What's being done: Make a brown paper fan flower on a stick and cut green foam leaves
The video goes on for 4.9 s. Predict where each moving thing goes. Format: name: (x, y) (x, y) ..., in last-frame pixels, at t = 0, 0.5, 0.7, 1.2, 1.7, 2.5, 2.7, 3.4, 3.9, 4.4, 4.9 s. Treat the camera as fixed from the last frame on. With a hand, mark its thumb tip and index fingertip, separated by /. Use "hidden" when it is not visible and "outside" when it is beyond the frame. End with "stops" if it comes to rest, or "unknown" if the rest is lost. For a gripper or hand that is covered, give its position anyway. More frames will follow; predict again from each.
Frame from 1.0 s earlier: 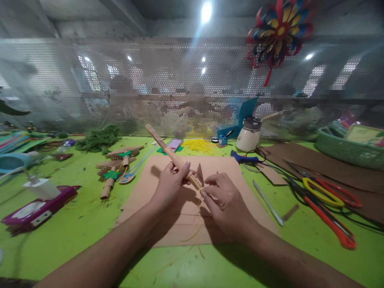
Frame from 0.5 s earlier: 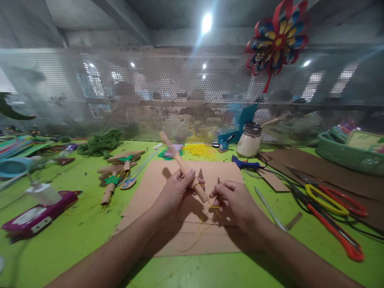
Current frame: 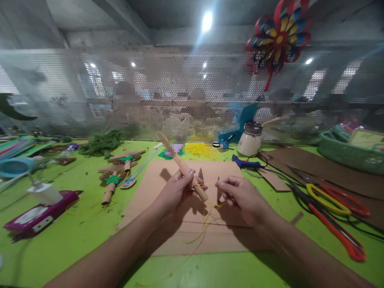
brown paper fan on a stick with yellow string: (184, 168) (180, 168) (184, 168) (188, 168) (191, 169) (185, 167) (185, 167) (186, 168) (184, 166) (187, 168) (197, 175)
left hand: (194, 173)/(194, 174) (192, 171)/(191, 172) (198, 173)/(197, 176) (203, 178)/(200, 179) (204, 182)/(200, 179) (196, 175)/(193, 174) (196, 174)/(194, 173) (196, 175)/(193, 175) (192, 173)/(191, 171) (195, 173)/(194, 171) (206, 185)/(205, 181)
right hand: (215, 184)/(220, 192) (215, 184)/(219, 193) (204, 192)/(204, 203) (197, 199)/(202, 205) (197, 198)/(202, 204) (211, 192)/(212, 206) (211, 191)/(211, 203) (217, 185)/(220, 198) (219, 187)/(218, 199) (223, 192)/(222, 202) (221, 180)/(219, 188)

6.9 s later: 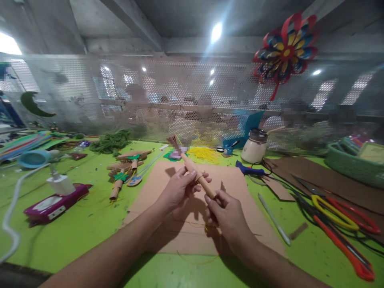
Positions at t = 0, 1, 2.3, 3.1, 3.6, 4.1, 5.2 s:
brown paper fan on a stick with yellow string: (193, 169) (194, 167) (194, 164) (208, 163) (225, 170) (214, 165) (215, 164)
left hand: (199, 172)/(199, 170) (195, 172)/(198, 171) (205, 181)/(198, 179) (200, 186)/(200, 187) (196, 183)/(198, 184) (186, 170)/(184, 174) (185, 168)/(185, 172)
right hand: (204, 197)/(208, 204) (197, 204)/(200, 222) (198, 203)/(197, 217) (219, 180)/(219, 186) (267, 154)/(259, 164) (258, 159)/(256, 168) (267, 165)/(256, 171)

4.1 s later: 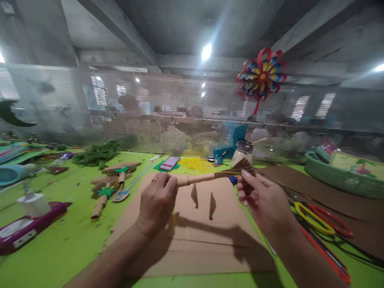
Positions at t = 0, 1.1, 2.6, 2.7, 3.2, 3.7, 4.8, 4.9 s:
brown paper fan on a stick with yellow string: (203, 178) (204, 178) (211, 178) (211, 179) (212, 179) (212, 180) (221, 166) (226, 161)
left hand: (177, 183)/(174, 188) (175, 181)/(174, 186) (181, 187)/(181, 191) (181, 187)/(180, 191) (182, 189)/(182, 195) (183, 190)/(182, 197) (204, 200)/(203, 197) (207, 199)/(206, 195)
right hand: (242, 172)/(241, 180) (249, 178)/(240, 183) (243, 174)/(244, 179) (242, 174)/(244, 180) (244, 174)/(246, 179) (245, 176)/(247, 181) (232, 186)/(231, 182) (232, 183)/(232, 181)

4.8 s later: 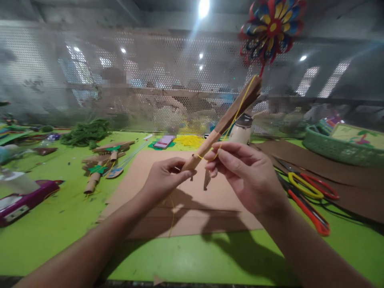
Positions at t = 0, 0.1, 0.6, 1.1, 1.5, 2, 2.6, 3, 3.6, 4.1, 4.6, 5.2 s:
brown paper fan on a stick with yellow string: (213, 138) (218, 132) (211, 132) (210, 132) (210, 130) (210, 128) (211, 117) (208, 119) (207, 120) (207, 122) (203, 123) (189, 118)
left hand: (194, 173)/(193, 171) (196, 172)/(196, 168) (194, 171)/(194, 166) (193, 170)/(193, 165) (194, 170)/(193, 164) (195, 167)/(195, 161) (198, 159)/(198, 155) (197, 160)/(196, 156) (196, 161)/(196, 157) (196, 162)/(196, 160) (194, 163)/(193, 161) (187, 158)/(187, 157)
right hand: (221, 154)/(220, 149) (221, 151)/(221, 147) (220, 150)/(220, 150) (225, 148)/(227, 149) (223, 149)/(225, 149) (216, 146)/(217, 144) (228, 120)/(231, 120) (228, 122)/(233, 122) (230, 123)/(234, 121) (231, 124)/(233, 122) (225, 131)/(225, 125) (179, 176)/(181, 177)

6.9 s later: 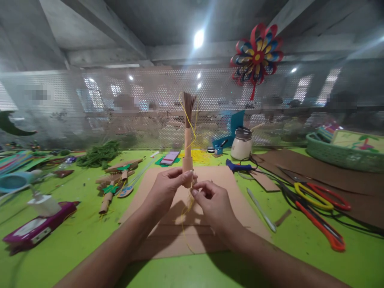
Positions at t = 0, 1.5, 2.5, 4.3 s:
brown paper fan on a stick with yellow string: (188, 142) (188, 142) (194, 145) (180, 160)
left hand: (193, 174)/(195, 175) (192, 174)/(194, 176) (199, 179)/(201, 182) (193, 176)/(190, 175)
right hand: (192, 190)/(193, 192) (192, 191)/(188, 192) (191, 203)/(189, 213) (182, 236)/(181, 244)

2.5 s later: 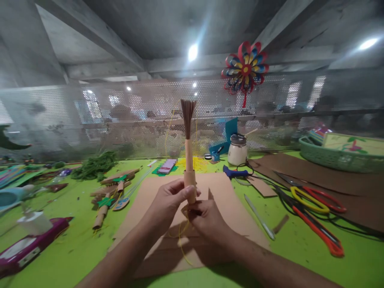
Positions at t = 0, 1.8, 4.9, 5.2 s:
brown paper fan on a stick with yellow string: (189, 154) (176, 169) (176, 164) (176, 163)
left hand: (195, 188)/(197, 190) (189, 185)/(187, 184) (184, 183)/(186, 182) (184, 184)/(188, 180)
right hand: (188, 213)/(186, 224) (180, 249)/(179, 258) (185, 253)/(191, 262) (198, 193)/(206, 210)

